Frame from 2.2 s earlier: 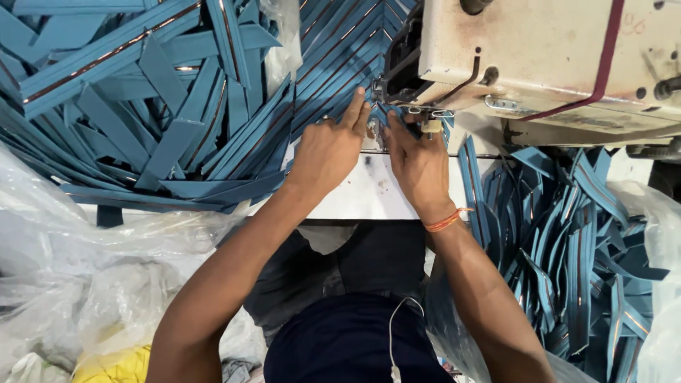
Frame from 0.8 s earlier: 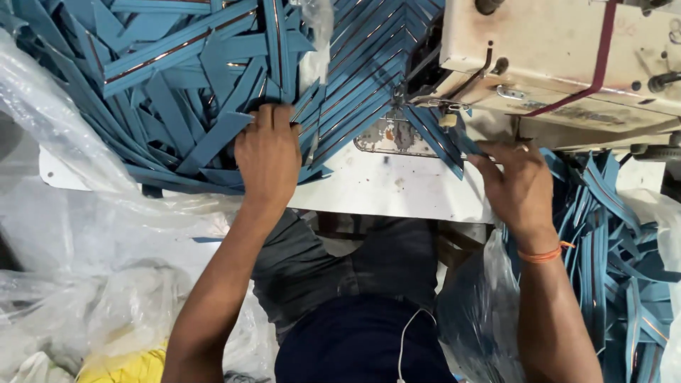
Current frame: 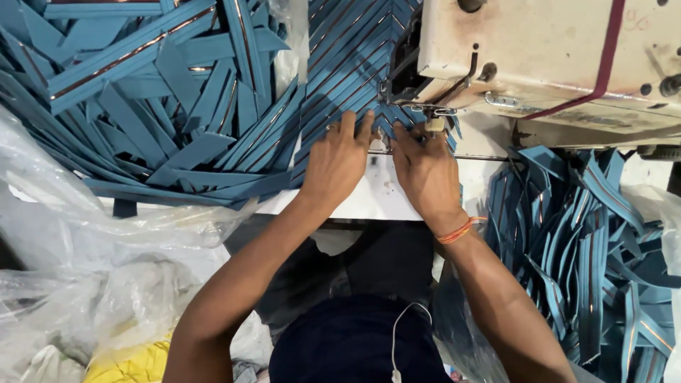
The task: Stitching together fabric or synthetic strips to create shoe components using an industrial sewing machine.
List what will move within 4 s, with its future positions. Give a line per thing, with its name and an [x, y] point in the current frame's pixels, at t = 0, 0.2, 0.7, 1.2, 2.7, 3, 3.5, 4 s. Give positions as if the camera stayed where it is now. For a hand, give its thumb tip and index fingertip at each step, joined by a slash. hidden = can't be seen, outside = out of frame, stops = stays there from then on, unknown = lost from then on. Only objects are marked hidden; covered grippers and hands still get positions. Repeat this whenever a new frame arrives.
chevron chain of stitched blue strips: [351, 59] [350, 56] [344, 54] [346, 45] [347, 51] [343, 50] [342, 44] [341, 71]
blue strip with metallic stripe: [410, 126] [409, 124] [405, 122] [423, 147] hidden hidden hidden hidden
blue strip with metallic stripe: hidden hidden hidden hidden [403, 122] [403, 122] [408, 119] [421, 148]
left hand: [366, 141]/[365, 113] [364, 137]/[366, 112] [360, 125]/[365, 99] [345, 127]/[344, 103] [349, 144]/[361, 110] [350, 141]/[361, 107] [352, 127]/[361, 92] [277, 196]/[262, 177]
right hand: [395, 147]/[397, 126] [394, 146]/[396, 124] [396, 137]/[394, 114] [439, 142]/[452, 122] [394, 131]/[397, 126] [393, 127]/[396, 121] [394, 115]/[397, 114] [516, 190]/[522, 192]

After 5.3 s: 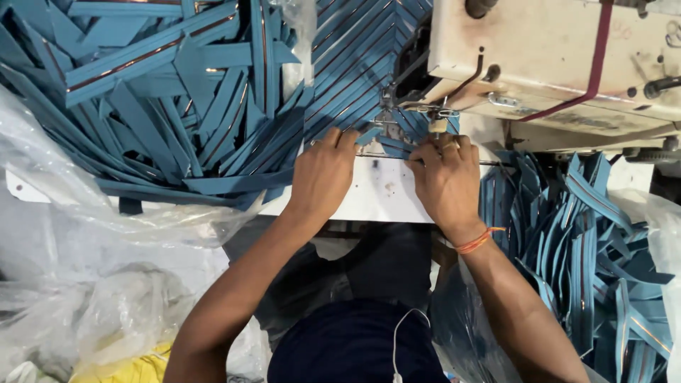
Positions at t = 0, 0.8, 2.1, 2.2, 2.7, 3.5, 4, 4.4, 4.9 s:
chevron chain of stitched blue strips: [356, 64] [357, 54] [354, 51] [353, 52] [368, 87] [368, 87] [368, 87] [368, 87] [372, 79]
blue strip with metallic stripe: [362, 138] [331, 139] [328, 125] [327, 123] [349, 146] [349, 146] hidden hidden hidden
blue strip with metallic stripe: [402, 150] [417, 124] [411, 116] [410, 117] [429, 159] [429, 159] hidden hidden hidden
blue strip with metallic stripe: hidden hidden hidden hidden hidden [302, 158] [345, 144] [342, 146] [341, 141]
blue strip with metallic stripe: hidden hidden hidden hidden hidden [492, 161] [413, 142] [418, 155] [413, 149]
left hand: [354, 149]/[353, 133] [360, 152]/[369, 116] [361, 135]/[368, 100] [364, 131]/[370, 98] [333, 162]/[334, 133] [282, 185]/[283, 147] [356, 169]/[376, 134] [361, 163]/[374, 130] [363, 158]/[377, 128]
right hand: [413, 165]/[417, 152] [401, 139]/[404, 125] [398, 117]/[402, 113] [398, 115]/[402, 113] [461, 173]/[475, 168] [487, 179]/[501, 175] [414, 155]/[415, 143] [411, 154]/[415, 141] [404, 148]/[408, 134]

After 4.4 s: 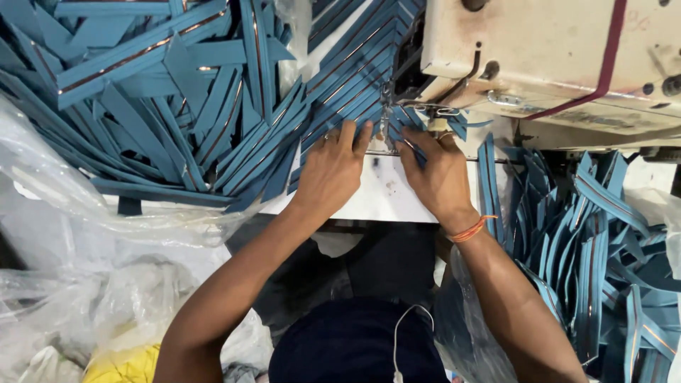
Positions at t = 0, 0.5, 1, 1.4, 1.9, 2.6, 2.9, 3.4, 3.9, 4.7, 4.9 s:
chevron chain of stitched blue strips: [356, 64] [356, 60] [348, 60] [346, 51] [349, 66] [349, 66] [349, 66] [347, 60] [348, 51] [357, 57] [357, 57]
blue strip with metallic stripe: [332, 133] [331, 128] [323, 127] [317, 121] [332, 131] hidden hidden hidden hidden hidden hidden
blue strip with metallic stripe: [413, 144] [408, 138] [411, 133] [409, 118] [423, 139] hidden hidden hidden hidden hidden hidden
blue strip with metallic stripe: [488, 183] [488, 183] [488, 183] [488, 183] [486, 177] [409, 149] [409, 136] [408, 127] [408, 121] [406, 165] [406, 165]
blue strip with metallic stripe: hidden hidden hidden hidden [271, 108] [331, 135] [324, 143] [320, 141] [315, 135] [330, 145] [330, 145]
blue strip with metallic stripe: hidden hidden hidden hidden hidden hidden hidden hidden hidden [579, 185] [441, 190]
left hand: [352, 151]/[365, 117] [354, 146]/[369, 115] [357, 135]/[367, 102] [359, 122]/[362, 90] [288, 148]/[275, 126] [348, 146]/[360, 121] [363, 144]/[369, 114] [359, 137]/[365, 105] [361, 122]/[368, 91] [272, 89]/[241, 83] [256, 78]/[235, 65]
right hand: [403, 142]/[407, 128] [397, 136]/[401, 121] [393, 124]/[397, 109] [390, 115]/[395, 104] [473, 178]/[500, 170] [403, 153]/[405, 133] [396, 148]/[400, 129] [394, 141]/[397, 120] [397, 124]/[398, 112] [572, 198]/[573, 192] [446, 195]/[438, 178]

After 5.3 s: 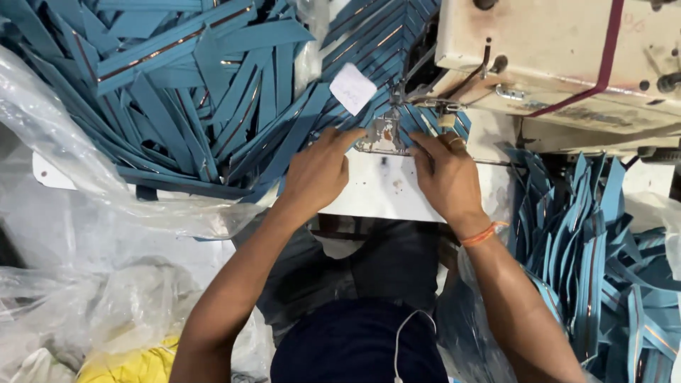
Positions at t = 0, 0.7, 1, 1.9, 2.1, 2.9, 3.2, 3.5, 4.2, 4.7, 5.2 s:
chevron chain of stitched blue strips: [372, 53] [372, 53] [376, 55] [378, 45] [387, 46] [379, 52] [379, 52] [379, 52] [373, 55] stops
white paper label: [352, 88] [352, 88] [352, 88] [365, 75] [365, 75] [373, 68] [373, 68] [373, 68] [378, 58] [383, 49] [383, 49]
blue strip with metallic stripe: [346, 133] [337, 141] [335, 142] [330, 137] hidden hidden hidden hidden hidden hidden hidden
blue strip with metallic stripe: [417, 140] [424, 132] [422, 130] [418, 123] [421, 127] [440, 149] hidden hidden hidden hidden hidden
blue strip with metallic stripe: hidden hidden hidden hidden hidden [318, 108] [368, 120] [345, 125] [343, 120] [353, 128] [365, 136]
blue strip with metallic stripe: hidden hidden hidden hidden hidden [485, 173] [424, 129] [424, 124] [421, 120] [438, 132] [450, 146]
left hand: [341, 157]/[359, 130] [376, 140]/[380, 116] [373, 137]/[379, 112] [369, 124]/[380, 92] [385, 126]/[385, 96] [328, 132]/[326, 115] [364, 137]/[388, 106] [377, 138]/[388, 107] [371, 123]/[388, 93] [363, 123]/[358, 100] [301, 135]/[293, 132]
right hand: [417, 151]/[415, 133] [408, 146]/[409, 127] [406, 142]/[406, 126] [409, 126]/[410, 115] [422, 137]/[422, 122] [502, 174]/[499, 159] [418, 143]/[421, 126] [407, 134]/[410, 115] [407, 123]/[411, 107] [460, 151]/[471, 143] [621, 202]/[640, 196]

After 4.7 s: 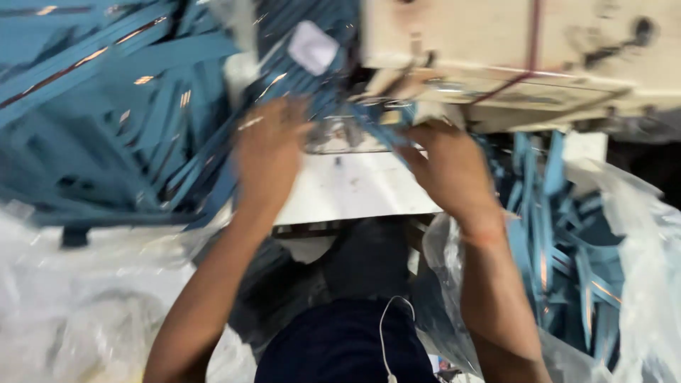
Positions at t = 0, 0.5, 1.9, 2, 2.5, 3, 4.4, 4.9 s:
chevron chain of stitched blue strips: [303, 53] [303, 53] [304, 73] [302, 72] [317, 57] [312, 85] [312, 85] [303, 77]
white paper label: [313, 48] [313, 48] [318, 46] [319, 44] [328, 29] [318, 34] stops
blue strip with metallic stripe: [296, 135] [308, 144] hidden hidden hidden hidden hidden hidden
blue strip with metallic stripe: [381, 130] [395, 143] hidden hidden hidden hidden hidden hidden
blue strip with metallic stripe: hidden [243, 144] [285, 140] [282, 138] [281, 132] [273, 168] hidden hidden
blue strip with metallic stripe: hidden [561, 164] [365, 128] [361, 124] [357, 128] [338, 172] hidden hidden
blue strip with metallic stripe: hidden hidden hidden hidden hidden [208, 147] [289, 149] [287, 147]
blue strip with metallic stripe: hidden hidden hidden hidden hidden [506, 173] [371, 143] [367, 133]
left hand: [305, 130]/[295, 107] [239, 153]/[229, 151] [319, 147]/[329, 113] [320, 146]/[329, 111] [324, 131]/[324, 100] [238, 184]/[210, 162] [319, 163]/[327, 134] [319, 154]/[325, 125]
right hand: [405, 147]/[415, 138] [562, 174]/[578, 166] [355, 142]/[355, 121] [355, 140]/[354, 119] [356, 133]/[358, 117] [504, 191]/[524, 182] [361, 164]/[358, 142] [354, 153]/[351, 133]

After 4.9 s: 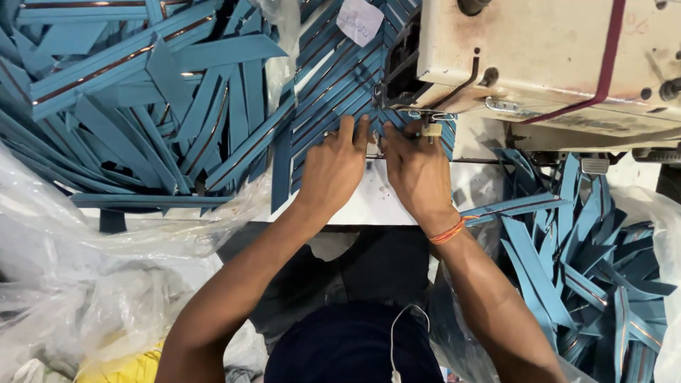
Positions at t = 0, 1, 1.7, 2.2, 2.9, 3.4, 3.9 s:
chevron chain of stitched blue strips: [340, 64] [346, 70] [329, 98] [329, 98] [329, 98] [329, 78] [328, 74]
blue strip with metallic stripe: [317, 136] [309, 134] [321, 158] hidden hidden hidden hidden
blue strip with metallic stripe: [402, 128] [418, 140] [407, 169] hidden hidden hidden hidden
blue strip with metallic stripe: [513, 207] [513, 207] [434, 217] [297, 161] [303, 148] [301, 149] [297, 146]
blue strip with metallic stripe: hidden hidden [575, 259] [399, 201] [383, 141] [392, 138] [391, 135]
left hand: [350, 145]/[359, 116] [353, 140]/[361, 110] [399, 238]/[395, 227] [317, 181]/[310, 164] [348, 149]/[350, 124] [347, 147]/[352, 125] [342, 139]/[354, 117]
right hand: [387, 148]/[386, 126] [409, 147]/[422, 134] [570, 282]/[597, 277] [416, 223]/[403, 199] [379, 159]/[380, 138] [377, 157]/[382, 134] [379, 146]/[382, 125]

